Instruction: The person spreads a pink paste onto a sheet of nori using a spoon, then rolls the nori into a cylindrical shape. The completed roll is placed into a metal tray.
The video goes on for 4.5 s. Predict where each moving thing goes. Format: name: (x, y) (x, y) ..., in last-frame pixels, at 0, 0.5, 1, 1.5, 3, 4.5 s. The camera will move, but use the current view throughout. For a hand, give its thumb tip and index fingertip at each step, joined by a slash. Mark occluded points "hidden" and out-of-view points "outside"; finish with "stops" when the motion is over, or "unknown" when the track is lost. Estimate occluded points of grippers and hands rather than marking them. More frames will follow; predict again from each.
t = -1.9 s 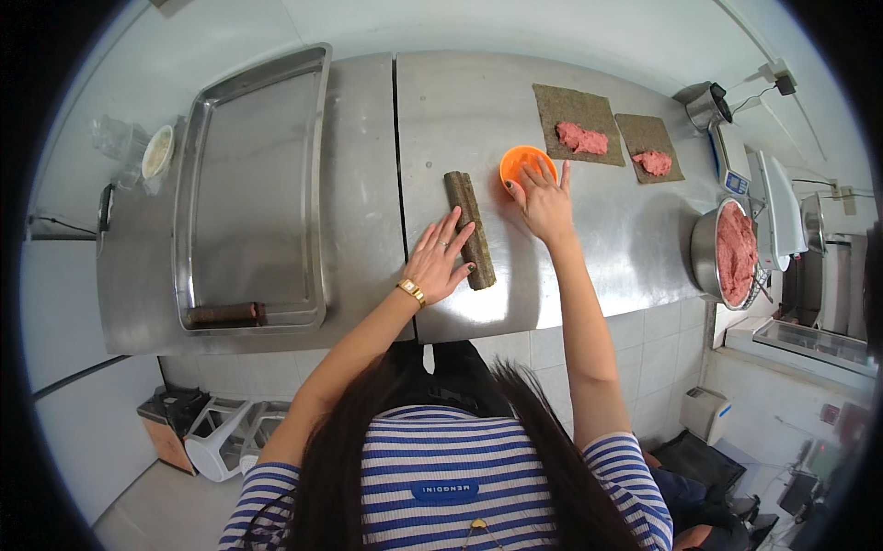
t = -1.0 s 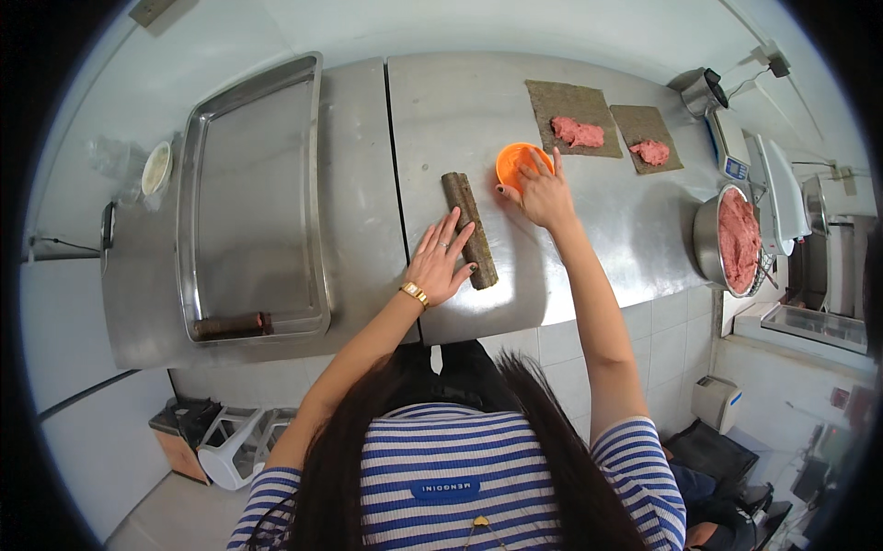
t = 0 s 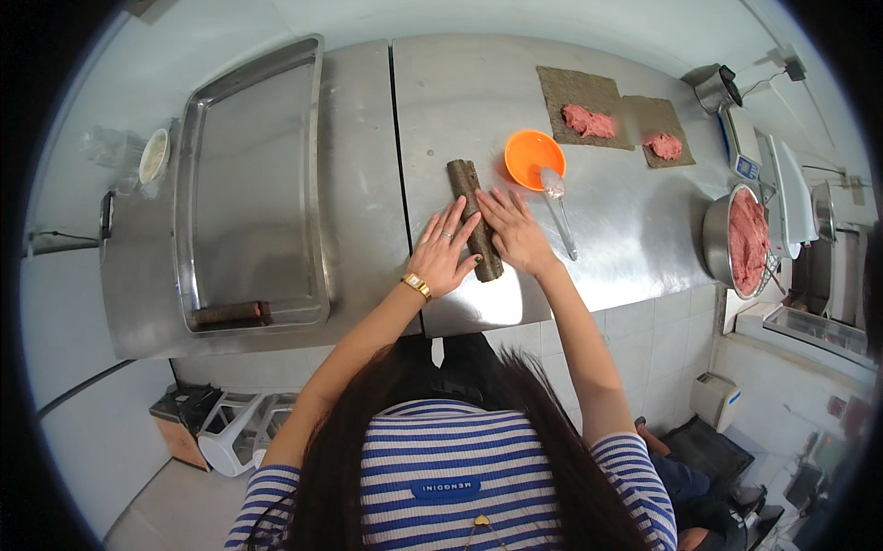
rolled nori cylinder: (475, 220) (468, 213) (470, 239) (478, 248) (467, 237) (474, 239)
metal spoon: (559, 208) (559, 208) (559, 208) (559, 208) (556, 205) (551, 188)
left hand: (476, 258)/(476, 212) (443, 217)/(468, 192) (432, 229)/(443, 221) (428, 234)/(441, 221) (468, 257)/(488, 240) (501, 275)/(514, 250)
right hand: (497, 236)/(481, 200) (460, 227)/(477, 205) (469, 250)/(471, 240) (504, 277)/(511, 262) (548, 226)/(565, 208) (579, 192)/(563, 187)

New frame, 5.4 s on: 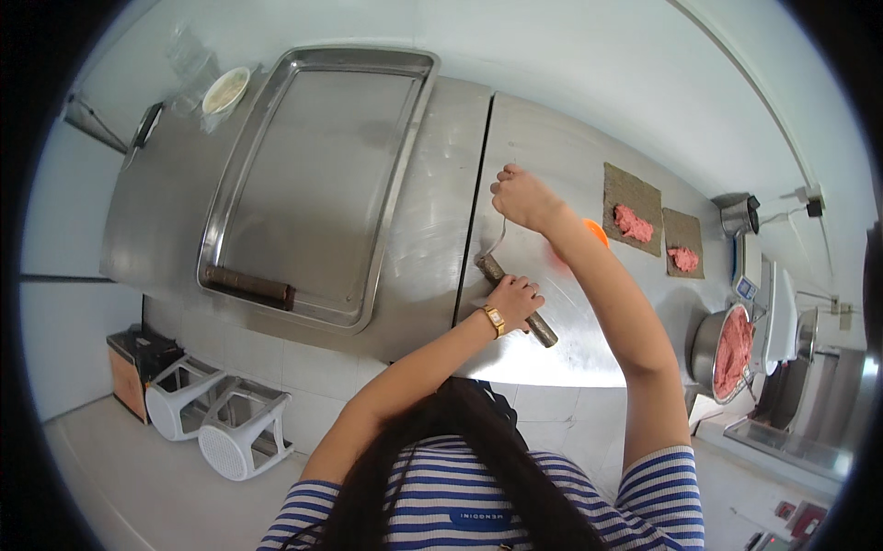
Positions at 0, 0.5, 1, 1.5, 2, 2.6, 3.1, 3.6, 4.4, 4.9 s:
rolled nori cylinder: (519, 302) (514, 297) (514, 298) (480, 308) (489, 348) (480, 357) (307, 288) (255, 263) (253, 267) (248, 269)
metal spoon: (502, 231) (601, 291) stops
left hand: (524, 329)/(534, 303) (475, 278)/(493, 260) (474, 273)/(486, 263) (447, 309)/(441, 292) (437, 368)/(439, 378) (442, 383)/(437, 365) (244, 261)/(253, 243) (201, 279)/(204, 258) (244, 259)/(260, 253) (232, 255)/(249, 249)
right hand: (507, 204)/(514, 208) (597, 305)/(593, 290) (533, 301)/(548, 279) (500, 322)/(492, 301) (495, 351)/(476, 342) (494, 359)/(468, 345) (358, 305)/(345, 281) (282, 266)/(278, 250) (303, 273)/(295, 260) (300, 269)/(292, 255)

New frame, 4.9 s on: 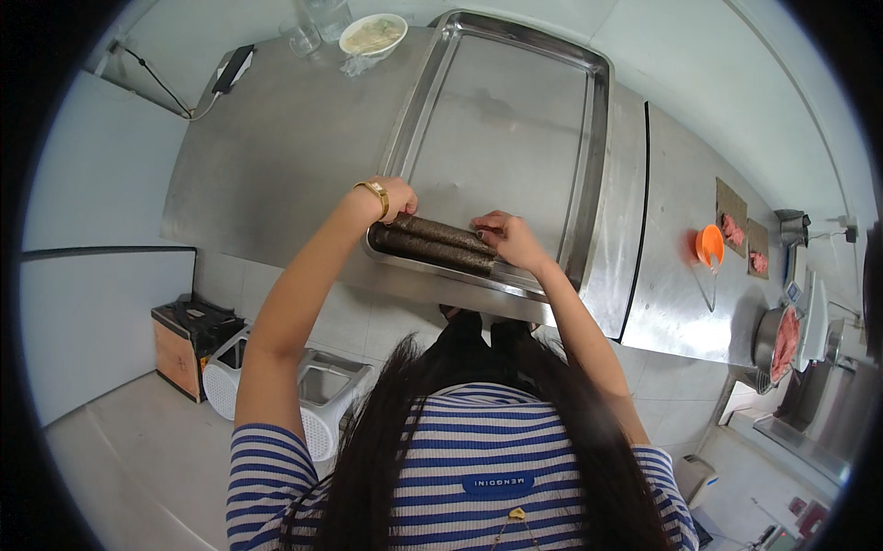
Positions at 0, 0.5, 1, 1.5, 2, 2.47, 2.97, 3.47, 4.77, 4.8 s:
metal spoon: (715, 282) (715, 282) (715, 282) (707, 282) (696, 277) (716, 323) (739, 310) (728, 296) (658, 293) (661, 293)
nori sheet with pink paste: (733, 219) (733, 219) (733, 219) (733, 219) (717, 212) (738, 212) (737, 228) (648, 281) (655, 283) (656, 282)
left hand: (385, 217)/(406, 212) (381, 200)/(390, 203) (421, 196)/(436, 191) (693, 204)/(688, 200) (692, 204)/(687, 204) (735, 199)/(737, 203) (707, 187)/(720, 207) (633, 202)/(620, 201) (629, 305)/(620, 272) (629, 305)/(620, 272)
right hand: (482, 239)/(471, 223) (494, 233)/(484, 223) (531, 239)/(523, 227) (700, 305)/(711, 292) (688, 296)/(695, 279) (707, 334)/(714, 321) (731, 322)/(737, 312) (722, 309)/(726, 296) (667, 306)/(663, 304) (671, 305)/(665, 302)

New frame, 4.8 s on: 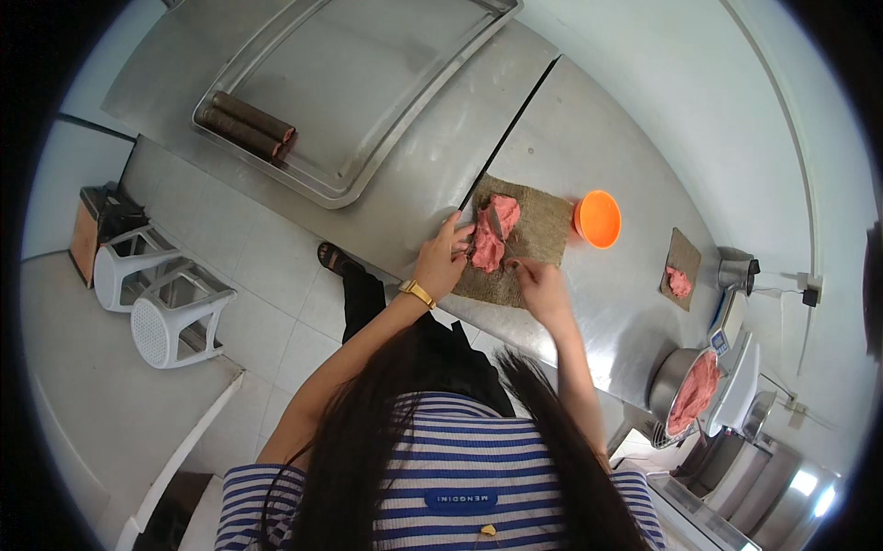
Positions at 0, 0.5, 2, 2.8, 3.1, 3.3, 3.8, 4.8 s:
metal spoon: (504, 247) (530, 230) (542, 205) (538, 204) (540, 193) (542, 186) (546, 199) (515, 273)
left hand: (461, 255)/(458, 210) (462, 244)/(462, 197) (463, 224)/(460, 184) (463, 218)/(458, 180) (461, 216)/(458, 179) (464, 208)/(457, 178) (453, 223)/(455, 205) (449, 244)/(455, 231)
right hand: (517, 267)/(512, 263) (552, 249)/(537, 227) (553, 219)/(544, 202) (545, 215)/(541, 203) (546, 204)/(543, 198) (552, 198)/(548, 195) (562, 218)/(555, 208) (523, 290)/(521, 280)

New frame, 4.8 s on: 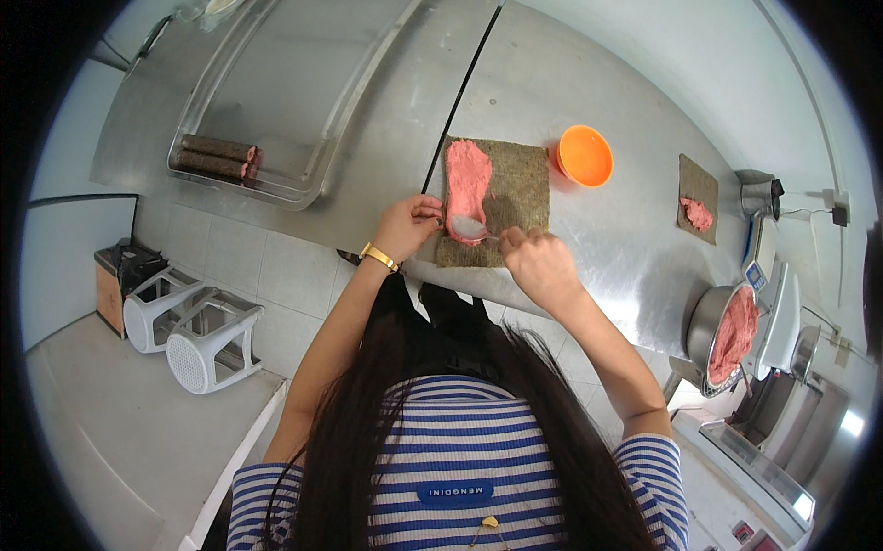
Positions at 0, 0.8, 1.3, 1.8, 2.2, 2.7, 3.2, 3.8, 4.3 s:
metal spoon: (498, 238) (488, 259) (505, 248) (508, 238) (512, 219) (491, 268) (484, 272) (518, 263) (512, 182)
left hand: (435, 222)/(439, 207) (437, 220)/(438, 206) (432, 225)/(436, 214) (435, 251)/(436, 232) (431, 257)/(433, 236) (423, 256)/(430, 234) (427, 247)/(427, 235) (429, 245)/(428, 235) (426, 231)/(430, 218)
right hand: (518, 254)/(514, 244) (505, 279)/(504, 262) (526, 270)/(513, 240) (527, 252)/(517, 231) (531, 236)/(530, 227) (501, 290)/(505, 282) (499, 294)/(496, 274) (539, 275)/(530, 265) (546, 201)/(532, 188)

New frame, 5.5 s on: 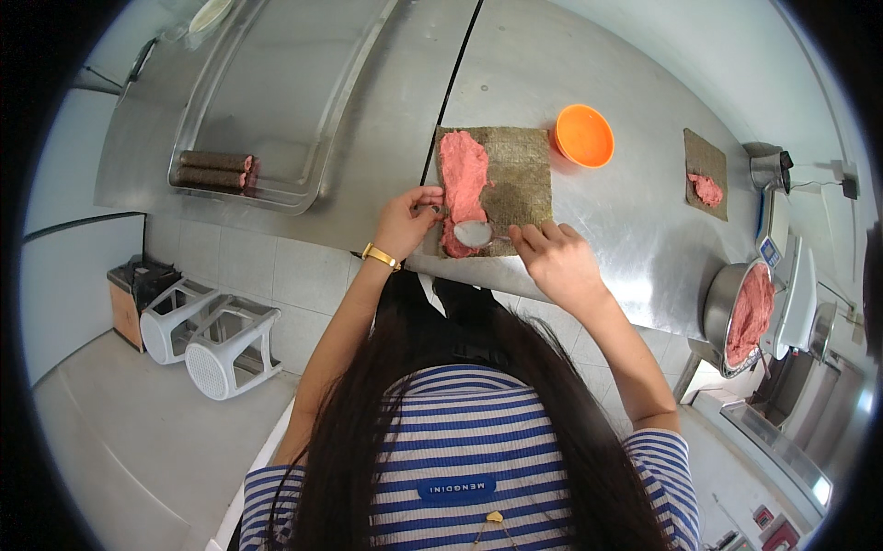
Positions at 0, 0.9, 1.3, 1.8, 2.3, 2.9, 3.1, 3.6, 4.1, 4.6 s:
metal spoon: (505, 238) (508, 239) (499, 260) (501, 225) (504, 167) (501, 233) (502, 249) (496, 218) (504, 246) (502, 204)
left hand: (432, 210)/(441, 191) (429, 222)/(441, 209) (429, 222)/(441, 211) (430, 223)/(442, 211) (427, 223)/(436, 207) (428, 217)/(431, 191) (428, 218)/(431, 190) (424, 218)/(427, 188) (424, 228)/(431, 208) (429, 243)/(433, 227)
right hand: (530, 255)/(517, 233) (526, 260)/(520, 239) (518, 278)/(516, 263) (517, 237)/(511, 221) (525, 184)/(519, 169) (520, 247)/(519, 243) (524, 257)/(522, 251) (520, 229)/(511, 219) (527, 258)/(527, 252) (524, 223)/(522, 214)

